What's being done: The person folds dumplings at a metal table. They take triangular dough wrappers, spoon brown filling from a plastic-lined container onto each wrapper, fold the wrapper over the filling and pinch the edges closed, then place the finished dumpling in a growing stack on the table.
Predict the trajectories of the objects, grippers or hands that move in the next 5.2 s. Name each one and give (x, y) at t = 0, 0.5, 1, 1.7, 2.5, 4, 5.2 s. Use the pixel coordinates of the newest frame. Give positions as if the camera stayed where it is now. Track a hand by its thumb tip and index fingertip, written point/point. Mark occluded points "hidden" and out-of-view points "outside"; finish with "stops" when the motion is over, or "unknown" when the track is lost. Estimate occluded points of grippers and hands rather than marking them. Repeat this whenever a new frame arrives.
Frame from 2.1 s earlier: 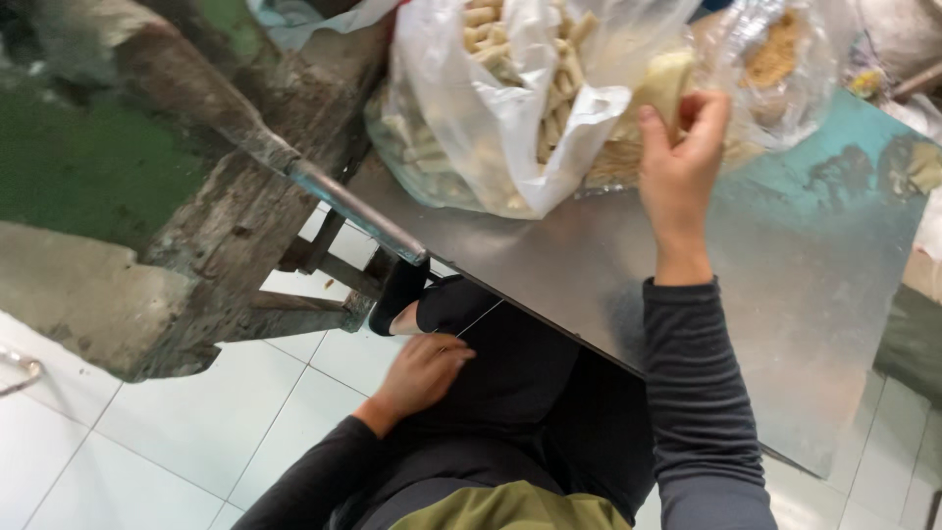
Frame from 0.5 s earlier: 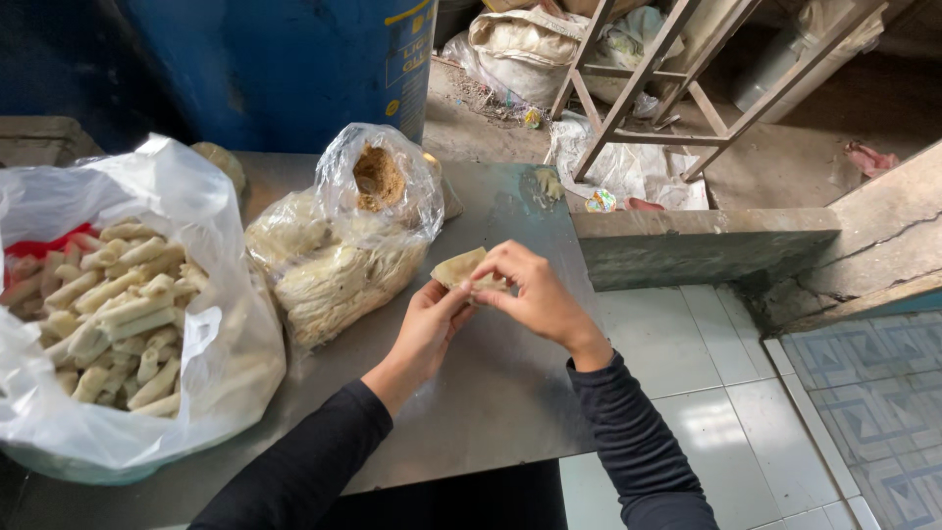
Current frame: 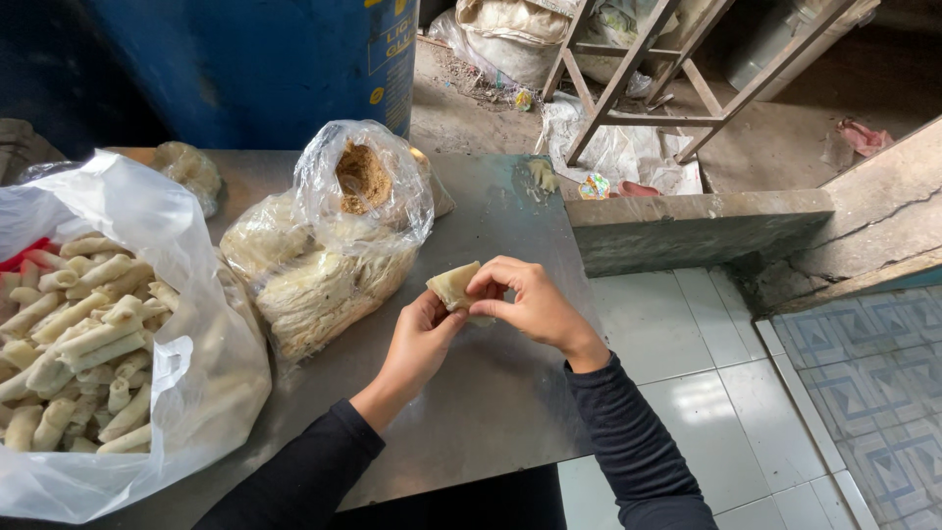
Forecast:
thin triangular dough wrapper: hidden (473, 294) (507, 235) (497, 216) (547, 215) (500, 216) (503, 219)
left hand: (464, 310)/(469, 287) (462, 304)/(455, 295) (441, 287)/(437, 288) (446, 295)/(443, 288) (446, 293)/(443, 289) (450, 296)/(447, 291) (455, 296)/(447, 273)
right hand: (473, 310)/(473, 294) (473, 282)/(466, 282) (516, 223)/(512, 220) (495, 227)/(494, 222) (559, 198)/(555, 197) (508, 224)/(497, 216) (465, 285)/(463, 284)

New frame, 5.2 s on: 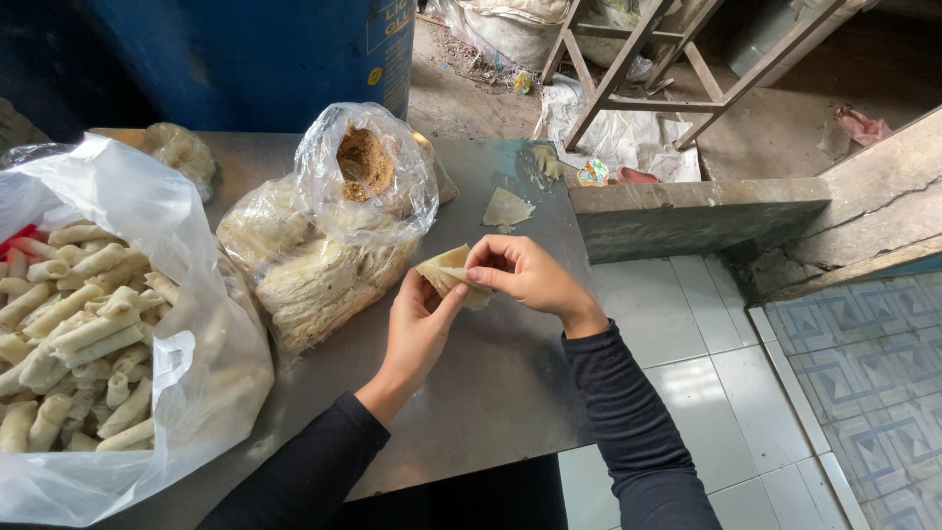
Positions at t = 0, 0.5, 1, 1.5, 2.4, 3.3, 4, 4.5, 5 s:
thin triangular dough wrapper: hidden (485, 243) (506, 209) (507, 211) (512, 212) (512, 212) hidden hidden hidden
thin triangular dough wrapper: hidden hidden hidden hidden hidden (488, 249) (507, 214) (514, 217) (514, 217)
left hand: (459, 286)/(450, 262) (446, 278)/(439, 270) (442, 279)/(437, 266) (445, 280)/(440, 266) (458, 288)/(445, 262) (434, 273)/(434, 275) (435, 276)/(438, 275) (417, 271)/(442, 266) (448, 285)/(445, 260)
right hand: (469, 275)/(467, 274) (500, 231)/(494, 231) (522, 221)/(507, 214) (525, 226)/(508, 220) (471, 278)/(467, 277) (505, 235)/(496, 229) (516, 232)/(509, 225) (477, 289)/(485, 265) (474, 286)/(474, 279)

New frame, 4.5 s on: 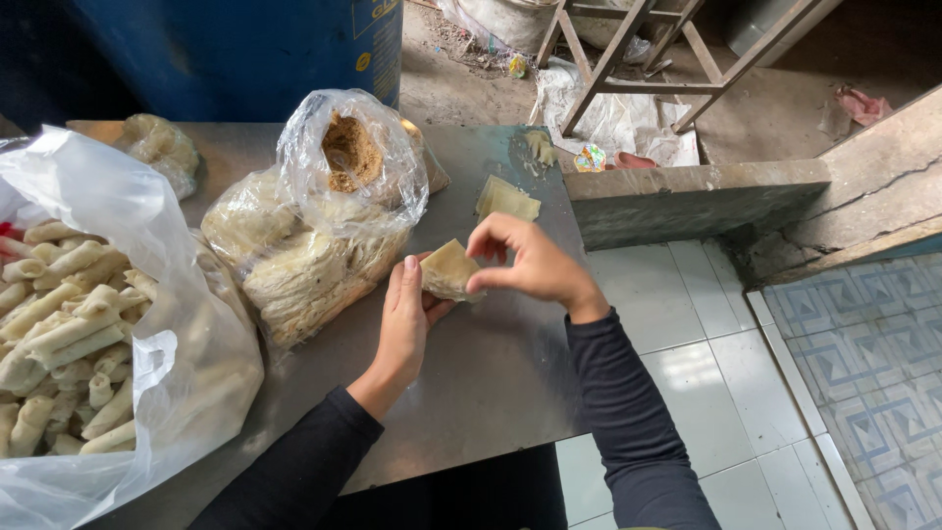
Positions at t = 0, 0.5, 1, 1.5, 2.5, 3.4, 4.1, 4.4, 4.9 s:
stack of triangular dough wrappers: (449, 272) (447, 264) (439, 265) (425, 266) (446, 271) (440, 265) (438, 266) (438, 263) (447, 271)
thin triangular dough wrapper: hidden hidden hidden hidden hidden hidden hidden (459, 245) (515, 208)
left hand: (409, 263)/(435, 257) (441, 276)/(438, 251) (443, 272)/(432, 249) (432, 267)/(419, 258) (424, 264)/(423, 261) (444, 274)/(431, 254) (454, 276)/(435, 255) (435, 266)/(421, 258) (437, 270)/(423, 262)
right hand: (470, 280)/(479, 255) (467, 277)/(468, 269) (465, 266)/(467, 265) (441, 290)/(449, 267) (515, 221)/(506, 214) (463, 263)/(464, 261) (464, 264)/(463, 261) (474, 246)/(469, 237) (539, 202)/(535, 195)

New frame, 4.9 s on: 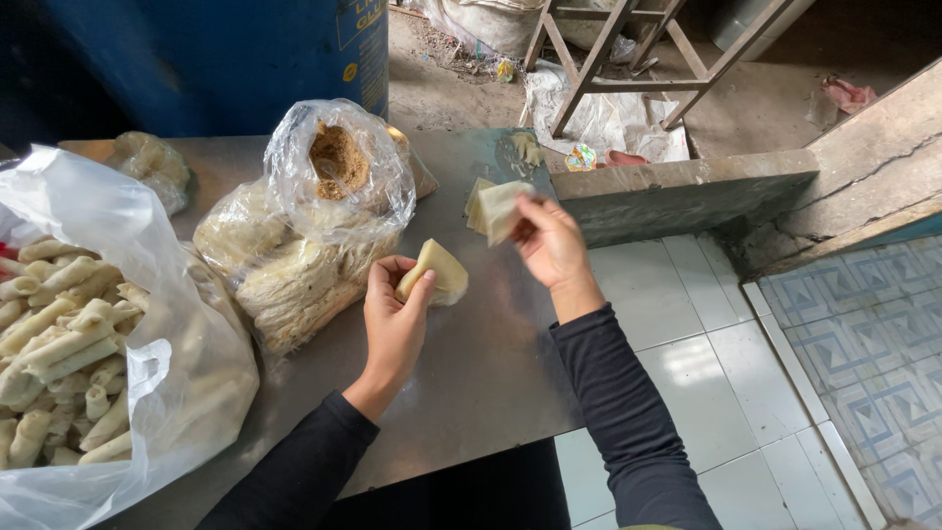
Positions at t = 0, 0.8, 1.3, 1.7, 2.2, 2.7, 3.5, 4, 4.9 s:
thin triangular dough wrapper: hidden hidden hidden hidden (450, 268) (497, 215) (501, 216) (501, 216) hidden
left hand: (428, 273)/(414, 266) (430, 273)/(418, 267) (430, 271)/(418, 265) (438, 273)/(422, 262) (435, 272)/(418, 265) (433, 272)/(420, 262) (442, 284)/(429, 249) (454, 285)/(424, 251) (421, 267)/(420, 258)
right hand: (527, 202)/(522, 195) (506, 229)/(498, 224) (495, 237)/(493, 228) (448, 282)/(452, 276) (454, 272)/(454, 265) (511, 229)/(506, 221) (458, 288)/(464, 271) (454, 269)/(450, 268) (522, 203)/(518, 202)

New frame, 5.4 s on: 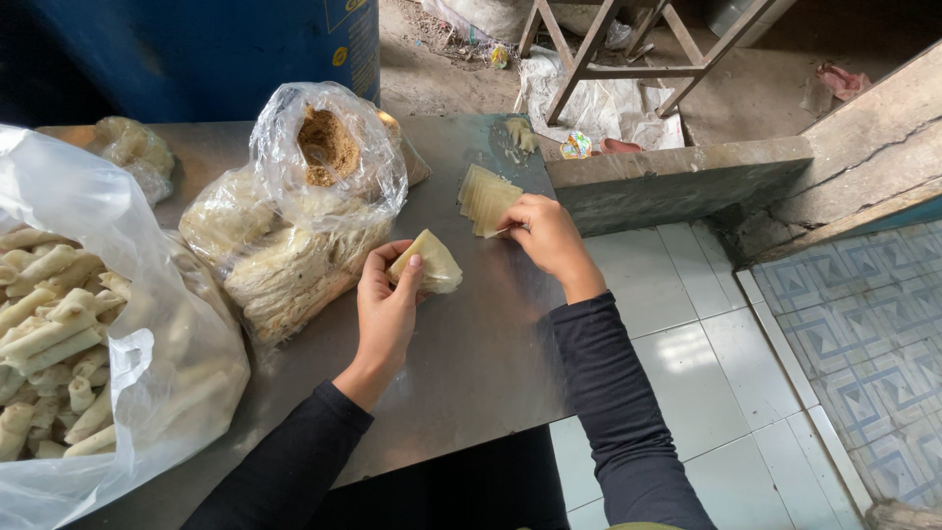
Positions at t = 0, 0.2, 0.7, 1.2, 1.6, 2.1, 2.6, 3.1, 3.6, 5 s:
thin triangular dough wrapper: hidden hidden hidden (440, 260) (505, 217) (498, 222) (534, 199) (539, 209) (542, 209) (500, 225)
left hand: (414, 256)/(413, 247) (416, 257)/(413, 247) (433, 270)/(424, 240) (432, 262)/(422, 254) (420, 257)/(418, 250) stops
right hand: (509, 231)/(501, 223) (503, 237)/(499, 227) (449, 262)/(449, 253) (449, 258)/(450, 256) (522, 196)/(523, 190) (513, 234)/(505, 227) (554, 185)/(551, 185) (547, 184)/(550, 191) (546, 183)/(546, 190) (510, 245)/(509, 241)

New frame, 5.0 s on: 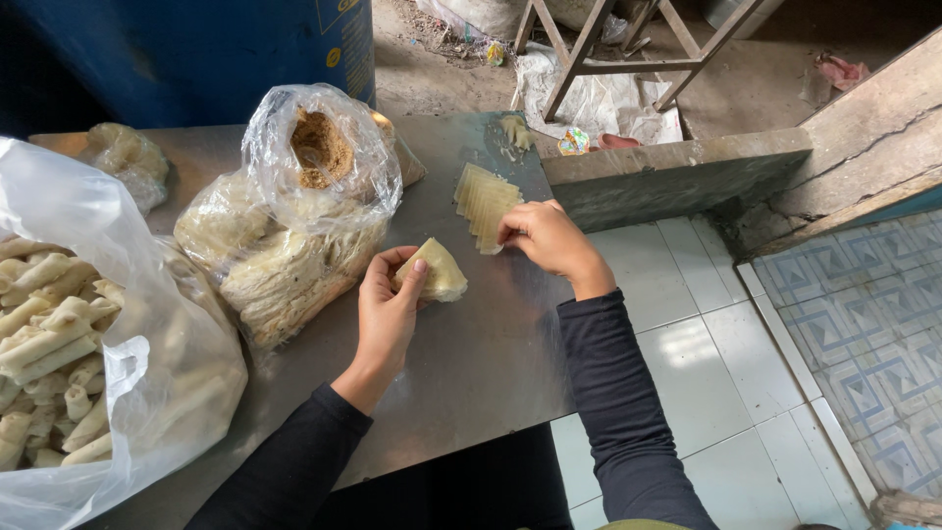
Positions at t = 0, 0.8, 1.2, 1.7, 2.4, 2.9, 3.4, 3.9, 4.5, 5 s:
stack of triangular dough wrappers: (436, 271) (434, 258) (423, 261) (433, 257) (433, 257) (435, 260) (429, 251) stops
thin triangular dough wrapper: hidden hidden hidden (466, 231) (496, 222) (495, 225) (501, 215) stops
left hand: (420, 260)/(418, 252) (442, 277)/(430, 241) (437, 270)/(424, 243) (424, 271)/(418, 239) (421, 265)/(418, 244) (426, 270)/(422, 245) (437, 271)/(428, 240) (415, 256)/(427, 249) (416, 256)/(429, 242) (435, 275)/(423, 238)
right hand: (507, 243)/(506, 239) (451, 287)/(459, 264) (445, 285)/(450, 267) (472, 228)/(462, 223) (514, 244)/(503, 235) (504, 251)/(501, 238) (453, 276)/(454, 261) (453, 286)/(438, 254) (463, 267)/(455, 259) (454, 258)/(456, 259)

